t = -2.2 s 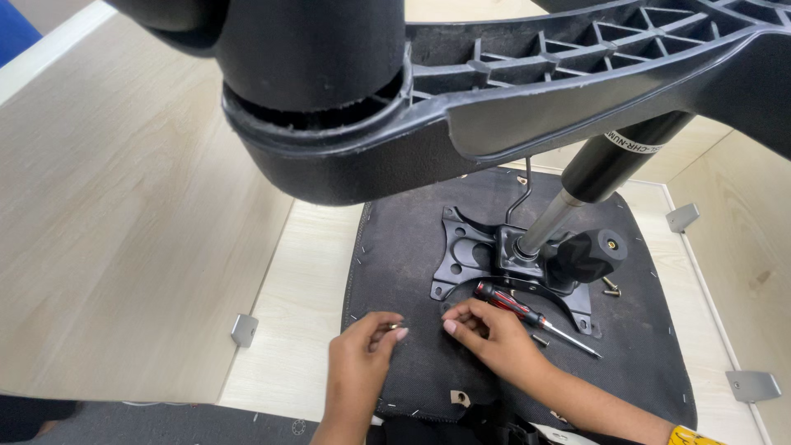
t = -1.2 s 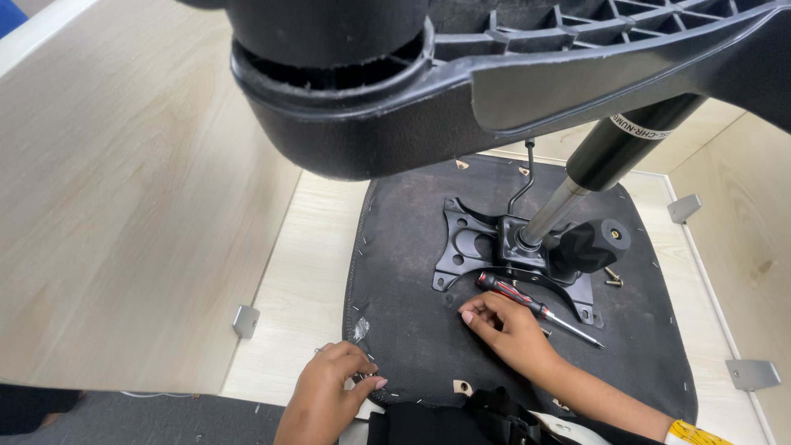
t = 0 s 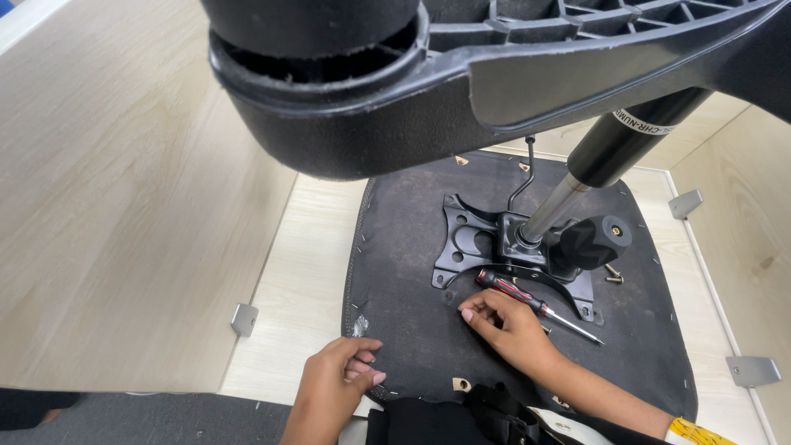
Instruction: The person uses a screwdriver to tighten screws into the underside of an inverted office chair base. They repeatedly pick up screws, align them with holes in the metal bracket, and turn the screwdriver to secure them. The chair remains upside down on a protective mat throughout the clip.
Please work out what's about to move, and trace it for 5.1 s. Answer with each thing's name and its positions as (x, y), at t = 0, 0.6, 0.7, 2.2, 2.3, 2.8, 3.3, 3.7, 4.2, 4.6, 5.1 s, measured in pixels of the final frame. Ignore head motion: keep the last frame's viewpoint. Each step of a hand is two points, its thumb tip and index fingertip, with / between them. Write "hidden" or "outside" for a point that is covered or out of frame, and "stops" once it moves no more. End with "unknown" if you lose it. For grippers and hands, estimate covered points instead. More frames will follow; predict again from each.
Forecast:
red and black screwdriver: (534, 303) (532, 302) (531, 302) (394, 341) (393, 341) (395, 345) (400, 329) (404, 325) (408, 316) (412, 320) (414, 322)
left hand: (385, 375)/(380, 345) (376, 381)/(377, 362) (380, 383)/(371, 364) (372, 384)/(365, 369) (373, 383)/(368, 362) (375, 387)/(370, 366) (378, 378)/(374, 359) (376, 379)/(370, 357) (378, 375)/(374, 357) (381, 376)/(377, 357) (385, 372)/(383, 357)
right hand: (466, 316)/(462, 312) (490, 298)/(498, 283) (494, 294)/(506, 272) (408, 349)/(397, 311) (406, 349)/(395, 311) (393, 367)/(397, 323) (400, 340)/(383, 286) (426, 332)/(383, 278) (399, 336)/(389, 297) (413, 332)/(411, 294) (416, 316)/(415, 286)

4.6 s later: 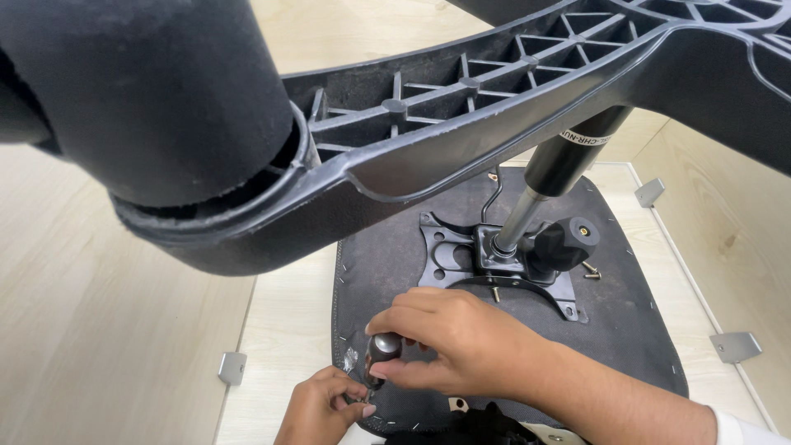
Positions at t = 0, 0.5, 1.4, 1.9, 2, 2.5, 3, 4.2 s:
red and black screwdriver: (378, 365) (382, 366) (380, 374) (378, 378) (378, 379) (373, 382) (381, 369) (370, 389)
left hand: (372, 412)/(367, 393) (374, 409)/(371, 393) (375, 410)/(370, 400) (373, 416)/(369, 406) (373, 415)/(371, 407) (374, 418)/(370, 412) (372, 416)/(371, 401) (366, 425)/(363, 411)
right hand: (384, 375)/(378, 336) (384, 358)/(380, 327) (386, 354)/(386, 320) (400, 376)/(365, 337) (398, 379)/(367, 345) (379, 386)/(360, 351) (381, 360)/(399, 326) (377, 384)/(362, 348)

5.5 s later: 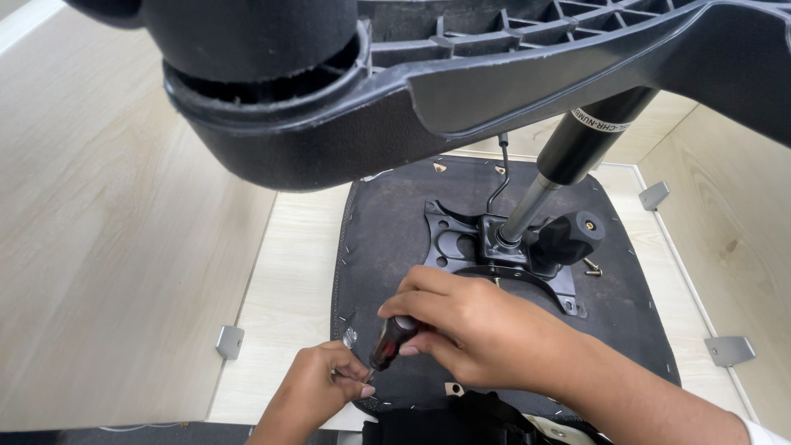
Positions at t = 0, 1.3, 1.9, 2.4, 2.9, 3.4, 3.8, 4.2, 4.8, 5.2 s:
red and black screwdriver: (387, 347) (389, 348) (390, 347) (390, 355) (387, 350) (379, 349) (384, 338) (388, 337) (399, 337) (397, 332)
left hand: (372, 390)/(367, 380) (364, 400)/(361, 383) (362, 396)/(360, 384) (362, 399)/(362, 380) (404, 370)/(389, 333) (397, 373)/(399, 342) (394, 357)/(396, 321) (396, 354)/(400, 323) (407, 357)/(417, 331) (407, 348)/(414, 316)
right hand: (407, 356)/(385, 317) (416, 351)/(377, 325) (401, 338)/(391, 313) (400, 352)/(414, 318) (387, 332)/(400, 310) (391, 350)/(391, 313) (390, 348)/(407, 310) (410, 334)/(382, 307) (417, 343)/(397, 312) (413, 332)/(401, 305)

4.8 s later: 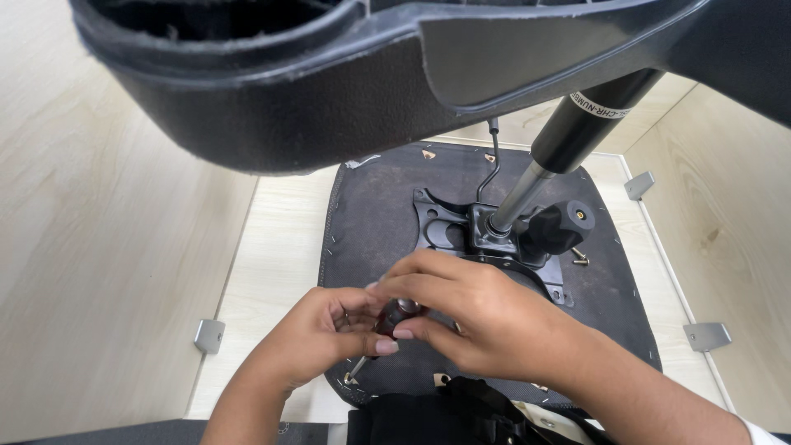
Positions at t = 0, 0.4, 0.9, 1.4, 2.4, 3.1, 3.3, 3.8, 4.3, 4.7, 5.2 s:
red and black screwdriver: (383, 328) (382, 323) (375, 320) (374, 325) (380, 315) (378, 323) stops
left hand: (391, 348)/(403, 320) (392, 339)/(400, 305) (382, 345)/(389, 291) (378, 329)/(390, 303) (397, 326)/(402, 290) (385, 319)/(396, 294) (393, 335)/(392, 289) (380, 332)/(388, 281) (380, 322)/(387, 294) (383, 317)/(391, 290) (375, 316)/(384, 287)
right hand: (402, 336)/(381, 303) (398, 323)/(386, 295) (393, 323)/(375, 285) (394, 323)/(378, 295) (396, 323)/(377, 274) (397, 315)/(379, 291) (392, 316)/(374, 280) (398, 309)/(367, 277) (404, 301)/(367, 275) (394, 313)/(358, 282) (387, 313)/(378, 278)

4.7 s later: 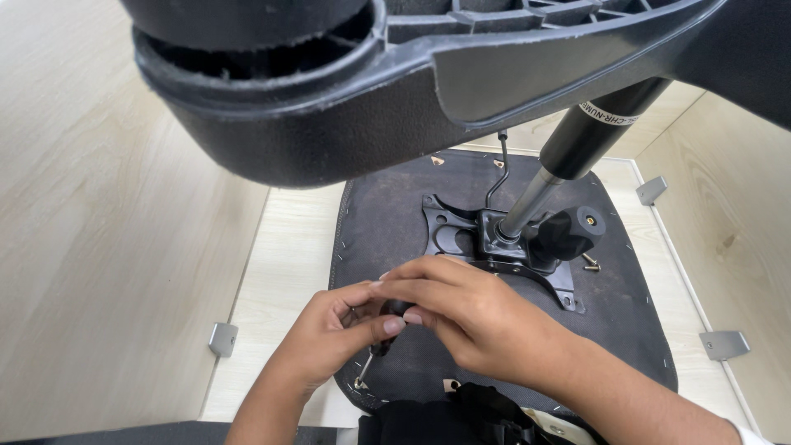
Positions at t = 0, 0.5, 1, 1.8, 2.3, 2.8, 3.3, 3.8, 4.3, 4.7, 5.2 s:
left hand: (399, 324)/(406, 298) (392, 323)/(399, 295) (400, 339)/(413, 295) (411, 337)/(406, 303) (406, 337)/(400, 301) (409, 346)/(408, 302) (412, 346)/(403, 304) (398, 339)/(402, 295) (401, 327)/(408, 297) (408, 330)/(415, 311) (406, 329)/(408, 304)
right hand: (412, 319)/(377, 289) (405, 319)/(395, 285) (402, 312)/(413, 284) (403, 324)/(400, 277) (409, 319)/(388, 283) (405, 331)/(390, 291) (406, 329)/(392, 298) (417, 318)/(394, 284) (408, 321)/(400, 300) (415, 326)/(397, 297) (407, 329)/(390, 289)

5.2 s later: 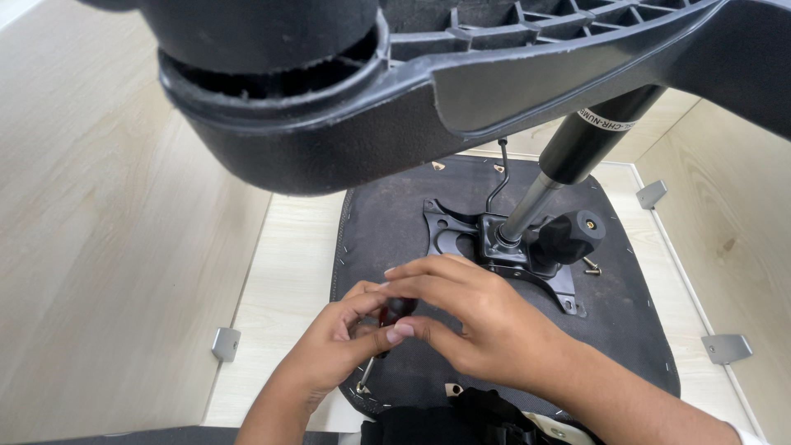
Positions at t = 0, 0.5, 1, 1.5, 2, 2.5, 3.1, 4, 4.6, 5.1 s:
red and black screwdriver: (388, 330) (390, 330) (390, 330) (388, 334) (384, 340) (391, 332) (392, 335) (526, 256) (501, 313) (503, 302)
brass-colored screw: hidden hidden hidden hidden hidden hidden hidden (449, 293) (450, 305) (441, 314)
left hand: (407, 333)/(409, 308) (408, 337)/(414, 307) (410, 337)/(412, 308) (403, 342)/(403, 308) (385, 324)/(399, 319) (403, 342)/(406, 316) (389, 363)/(395, 341) (461, 333)/(455, 289) (437, 326)/(449, 310) (453, 372)/(441, 307)
right hand: (408, 333)/(391, 294) (408, 322)/(391, 287) (406, 336)/(393, 288) (402, 331)/(398, 290) (397, 341)/(383, 298) (391, 341)/(407, 297) (393, 353)/(391, 306) (493, 261)/(505, 260) (488, 323)/(469, 288) (487, 310)/(484, 288)

